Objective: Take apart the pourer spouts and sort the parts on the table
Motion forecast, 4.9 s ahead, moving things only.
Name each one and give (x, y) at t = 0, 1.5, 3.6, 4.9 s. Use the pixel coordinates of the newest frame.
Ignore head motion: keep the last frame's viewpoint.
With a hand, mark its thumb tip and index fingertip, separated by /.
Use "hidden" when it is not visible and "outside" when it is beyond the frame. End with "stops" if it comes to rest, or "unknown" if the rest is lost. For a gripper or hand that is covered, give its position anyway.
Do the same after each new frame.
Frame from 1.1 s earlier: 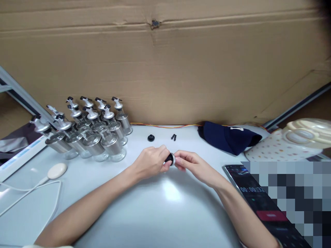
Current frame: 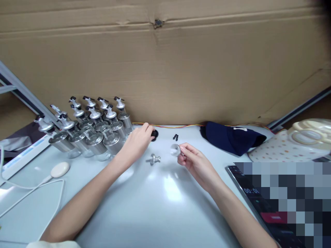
silver pourer spout: (176, 150) (159, 173) (158, 166) (158, 166)
black rubber stopper: (154, 134) (145, 142) stops
glass and steel oil bottle: (83, 144) (83, 144) hidden (113, 150)
left hand: (152, 137)/(153, 135) (155, 157)/(156, 154) unknown
right hand: (181, 146)/(182, 154) (165, 171)/(160, 166) (164, 169)/(162, 172) (165, 166)/(164, 170)

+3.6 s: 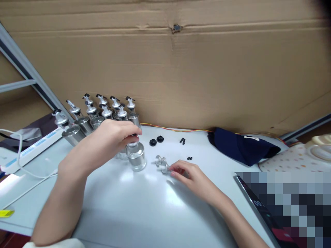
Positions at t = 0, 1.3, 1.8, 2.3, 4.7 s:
silver pourer spout: (61, 119) (58, 117) (82, 122) (123, 129) (124, 125)
glass and steel oil bottle: (75, 136) (73, 136) (95, 147) (134, 166) (129, 144)
black spout lever: hidden hidden hidden (118, 104) (123, 117)

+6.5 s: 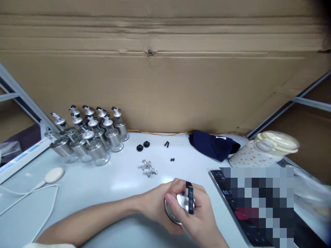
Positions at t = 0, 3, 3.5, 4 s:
silver pourer spout: (183, 202) (175, 191) (168, 217) (166, 209)
glass and steel oil bottle: (174, 210) (113, 152) stops
black spout lever: (190, 198) (182, 186) (174, 216) (171, 208)
left hand: (183, 239)/(183, 206) (165, 196)/(172, 162) (173, 220)/(181, 211) (170, 209)/(181, 207)
right hand: (167, 192)/(173, 207) (173, 184)/(177, 190) unknown

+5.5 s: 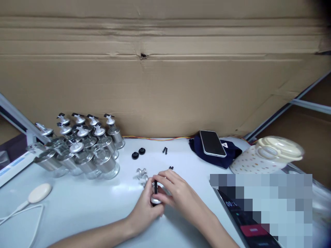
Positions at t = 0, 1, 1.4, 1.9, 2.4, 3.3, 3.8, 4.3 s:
silver pourer spout: (156, 197) (164, 206) (165, 207) (165, 205) (160, 196) (162, 198) (163, 204) (161, 197)
black spout lever: (156, 187) (176, 161) (172, 157) (170, 150) stops
small black spout cap: hidden (161, 192) (162, 193) (163, 192) (161, 185) (165, 189) (167, 191) (169, 174)
left hand: (163, 206)/(162, 184) (173, 218)/(165, 205) (175, 221)/(168, 205) (176, 215)/(167, 202) (169, 200)/(164, 199) (172, 208)/(171, 201) (171, 212)/(169, 214) (168, 202)/(168, 203)
right hand: (155, 194)/(152, 183) (180, 158)/(176, 161) (177, 155)/(174, 154) (170, 156)/(167, 155) (172, 155)/(168, 151) (158, 184)/(171, 193) (164, 185)/(175, 195) (169, 173)/(167, 172)

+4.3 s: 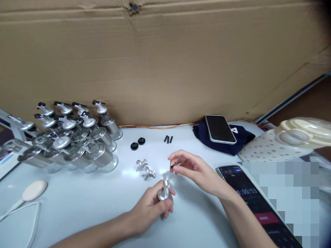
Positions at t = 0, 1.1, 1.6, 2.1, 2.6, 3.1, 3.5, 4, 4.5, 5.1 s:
silver pourer spout: (164, 192) (164, 192) (165, 192) (169, 186) (159, 188) (156, 185) (164, 181) (156, 187) (200, 161) (176, 149)
black rubber stopper: hidden hidden (159, 196) (163, 187) (152, 188) (148, 186) (157, 181) (149, 186) (136, 152) (142, 147)
small black spout cap: (172, 167) (178, 159) stops
left hand: (172, 200)/(171, 197) (173, 199)/(169, 195) (175, 202)/(164, 189) (163, 197)/(165, 181) (153, 187)/(150, 190) (149, 181)/(145, 189) (157, 188)/(159, 178) (145, 175)/(143, 187) (132, 147)/(127, 158) (139, 146)/(141, 149)
right hand: (172, 166)/(170, 165) (184, 157)/(176, 154) (166, 178)/(173, 180) (168, 184)/(178, 197) (159, 186)/(167, 201) (159, 189)/(154, 193) (162, 178)/(169, 194) (156, 193)/(160, 203) (205, 170)/(191, 167) (181, 153)/(178, 153)

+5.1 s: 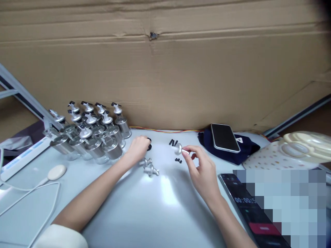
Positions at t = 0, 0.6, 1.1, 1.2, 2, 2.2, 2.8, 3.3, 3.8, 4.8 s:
silver pourer spout: (147, 163) (149, 168) hidden hidden hidden hidden (142, 171) stops
silver pourer spout: (179, 149) (161, 167) (156, 173) (153, 177) stops
left hand: (146, 146)/(148, 149) (157, 175)/(157, 155) (155, 185)/(157, 170) (155, 185)/(156, 173) (155, 184)/(158, 169) (155, 183)/(157, 170) (97, 144)/(85, 138) (95, 132)/(90, 128) (96, 129)/(88, 130) (90, 128)/(84, 124)
right hand: (184, 152)/(181, 153) (166, 168)/(163, 170) (160, 175)/(156, 173) (160, 177)/(156, 178) (163, 174)/(156, 176) (162, 173)/(157, 174) (168, 163)/(170, 169) (169, 162)/(168, 166) stops

